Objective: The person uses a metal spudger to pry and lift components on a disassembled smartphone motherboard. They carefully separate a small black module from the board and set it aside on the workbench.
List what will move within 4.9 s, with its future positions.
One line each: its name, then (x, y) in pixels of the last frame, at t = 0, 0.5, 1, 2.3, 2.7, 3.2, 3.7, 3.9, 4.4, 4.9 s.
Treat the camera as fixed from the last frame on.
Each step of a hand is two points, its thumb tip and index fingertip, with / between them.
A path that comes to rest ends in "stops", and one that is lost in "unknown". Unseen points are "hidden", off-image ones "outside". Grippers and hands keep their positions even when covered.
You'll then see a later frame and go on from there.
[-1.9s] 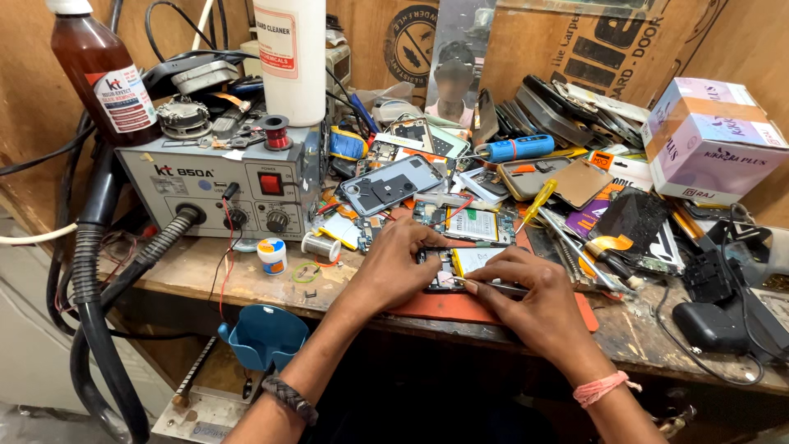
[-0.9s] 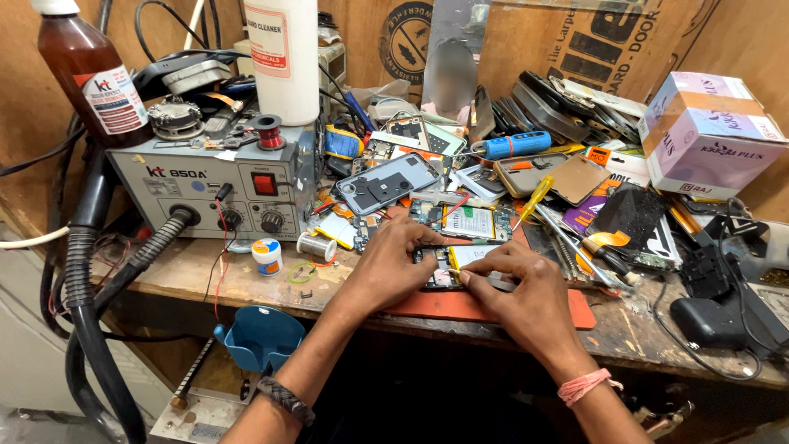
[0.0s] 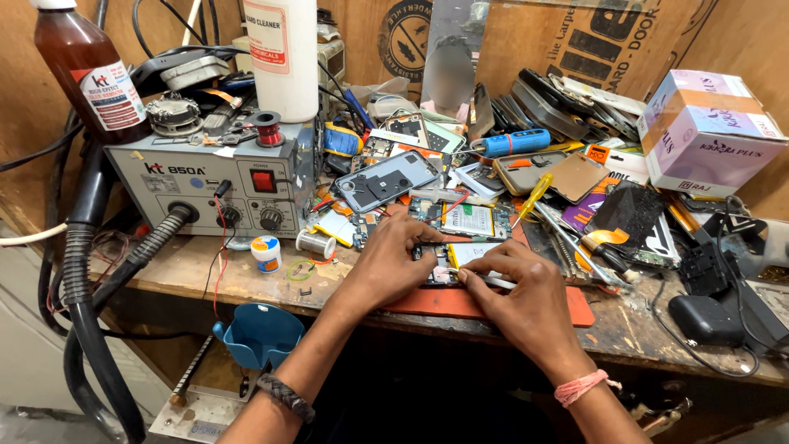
metal tweezers (prying tool): (492, 280) (493, 282) (496, 283) (491, 278) (496, 280) (501, 278) (502, 275) (507, 279) stops
right hand: (468, 275)/(469, 265) (464, 277)/(466, 266) (470, 277)/(471, 265) (464, 274)/(467, 261) (480, 276)/(475, 263) (477, 275)/(478, 259) (483, 273)/(486, 259) (481, 278)/(484, 263) (484, 283)/(488, 278) (483, 282)/(481, 279)

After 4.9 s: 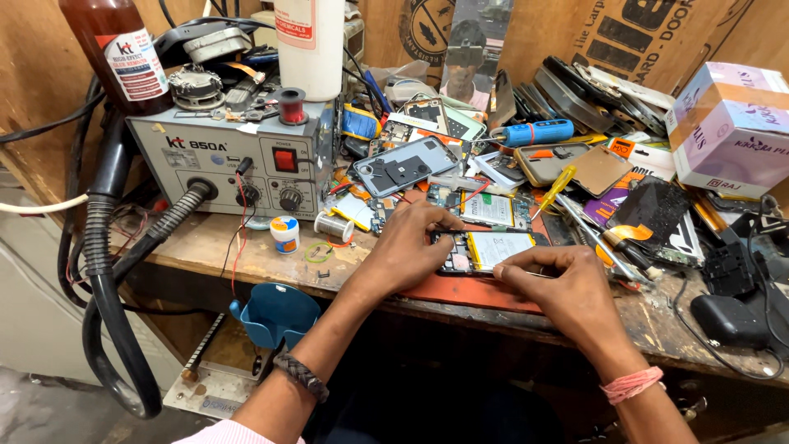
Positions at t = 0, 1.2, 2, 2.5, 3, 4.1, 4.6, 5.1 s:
metal tweezers (prying tool): (528, 274) (519, 272) (514, 273) (511, 273) (512, 270) (502, 271) (506, 270) (557, 240)
left hand: (448, 240)/(459, 225) (446, 241)/(459, 227) (447, 241)/(459, 227) (447, 242)/(459, 227) (448, 241)/(459, 226) (448, 241)/(461, 224) (448, 241)/(461, 225) (455, 269)/(457, 212)
right hand: (503, 271)/(500, 269) (497, 271)/(495, 266) (490, 271)/(493, 267) (488, 274)/(490, 268) (494, 275)/(504, 271) (488, 271)/(485, 253) (488, 268)/(489, 253) (542, 231)/(538, 230)

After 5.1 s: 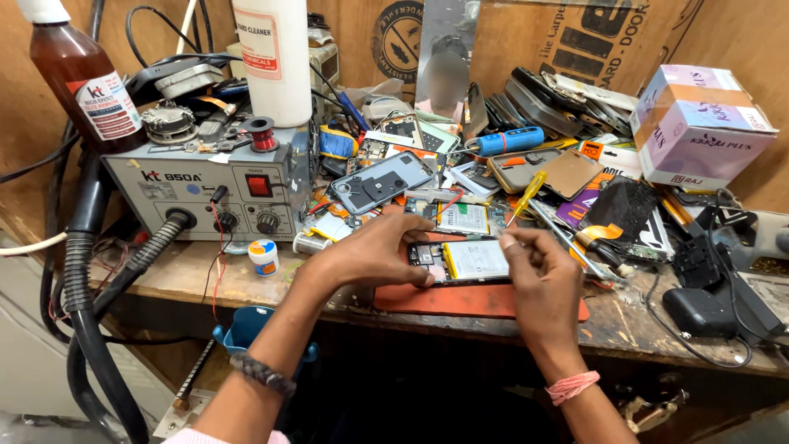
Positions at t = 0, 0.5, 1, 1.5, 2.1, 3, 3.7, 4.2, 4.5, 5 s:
opened smartphone with white, yellow-edged battery: (464, 261) (472, 257) (450, 261) (418, 272) (413, 276) (468, 255) (459, 264) stops
metal tweezers (prying tool): (521, 247) (565, 239) (554, 240) (552, 241) (548, 241) (546, 224) (474, 249) (472, 251) (473, 253) (509, 240)
left hand: (427, 282)/(428, 226) (435, 264)/(435, 234) (416, 263)/(422, 251) (357, 278)/(371, 264) (350, 293)/(367, 279) (433, 238)/(437, 242) (438, 225)/(442, 222) (433, 232)/(443, 240) (453, 253)/(456, 236) (455, 253)/(456, 243)
right hand: (506, 239)/(503, 238) (541, 236)/(549, 233) (525, 238)/(538, 234) (522, 237)/(535, 233) (520, 238)/(532, 234) (548, 230)/(526, 237) (470, 260)/(473, 246) (469, 257)/(459, 244) (472, 256)/(464, 250) (492, 253)/(491, 235)

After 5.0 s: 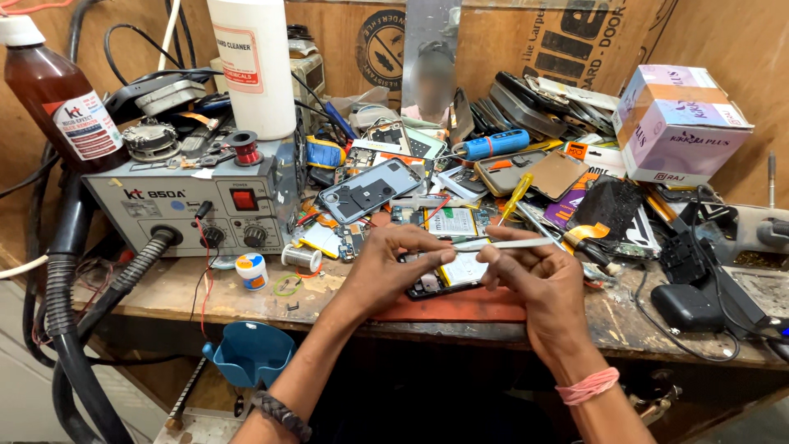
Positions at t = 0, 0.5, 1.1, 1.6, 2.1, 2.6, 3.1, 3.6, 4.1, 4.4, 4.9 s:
metal tweezers (prying tool): (503, 244) (511, 255) (494, 261) (493, 250) (475, 235) (470, 231) (488, 228) (485, 234) (474, 238) (470, 235) (479, 234)
left hand: (450, 259)/(450, 248) (441, 253)/(436, 235) (428, 246)/(433, 238) (447, 266)/(442, 258) (444, 268)/(441, 258) (434, 252)/(433, 241) (444, 261)/(448, 244) (434, 257)/(434, 251) (426, 250)/(429, 236) stops
right hand: (487, 258)/(485, 239) (479, 260)/(472, 255) (467, 277)/(465, 262) (473, 270)/(469, 250) (466, 273)/(464, 258) (459, 260)/(453, 243) (470, 248)/(466, 234) (455, 247)/(451, 244) (443, 257)/(454, 252) (443, 255)/(455, 253) (450, 254)/(449, 250)

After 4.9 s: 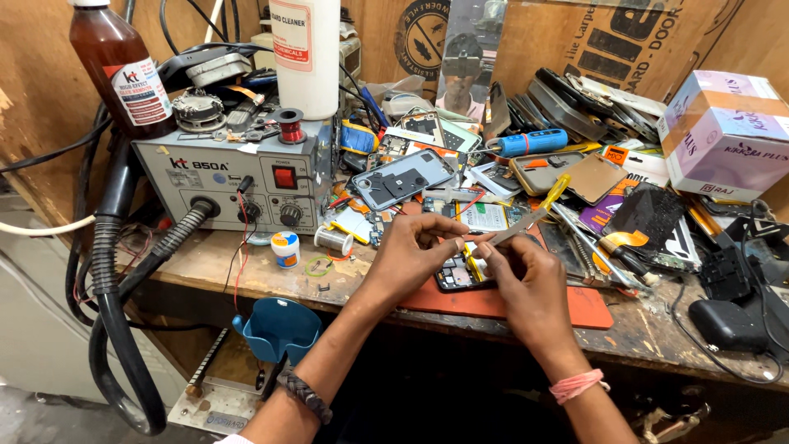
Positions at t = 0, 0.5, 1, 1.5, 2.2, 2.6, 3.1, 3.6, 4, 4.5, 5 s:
metal tweezers (prying tool): (513, 229) (502, 239) (507, 239) (511, 242) (515, 245) (510, 244) (508, 245) stops
right hand: (482, 248)/(479, 243) (479, 260)/(477, 260) (482, 258)/(477, 254) (483, 258)/(482, 261) (487, 259)/(486, 266) (483, 259)/(482, 254) (482, 259)/(480, 253) (480, 261)/(480, 255) (478, 264)/(476, 256) (477, 262)/(476, 252) (476, 260)/(476, 249)

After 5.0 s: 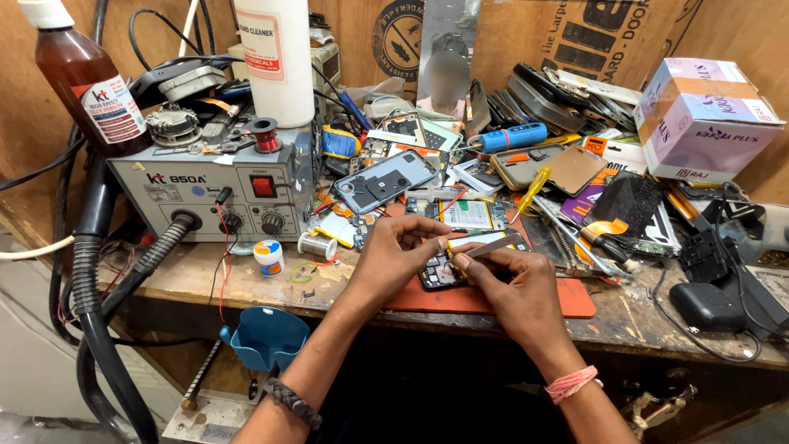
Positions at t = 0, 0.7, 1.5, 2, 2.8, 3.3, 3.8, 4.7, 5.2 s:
metal tweezers (prying tool): (488, 248) (491, 249) (489, 253) (492, 252) (493, 253) (496, 253) (499, 253) stops

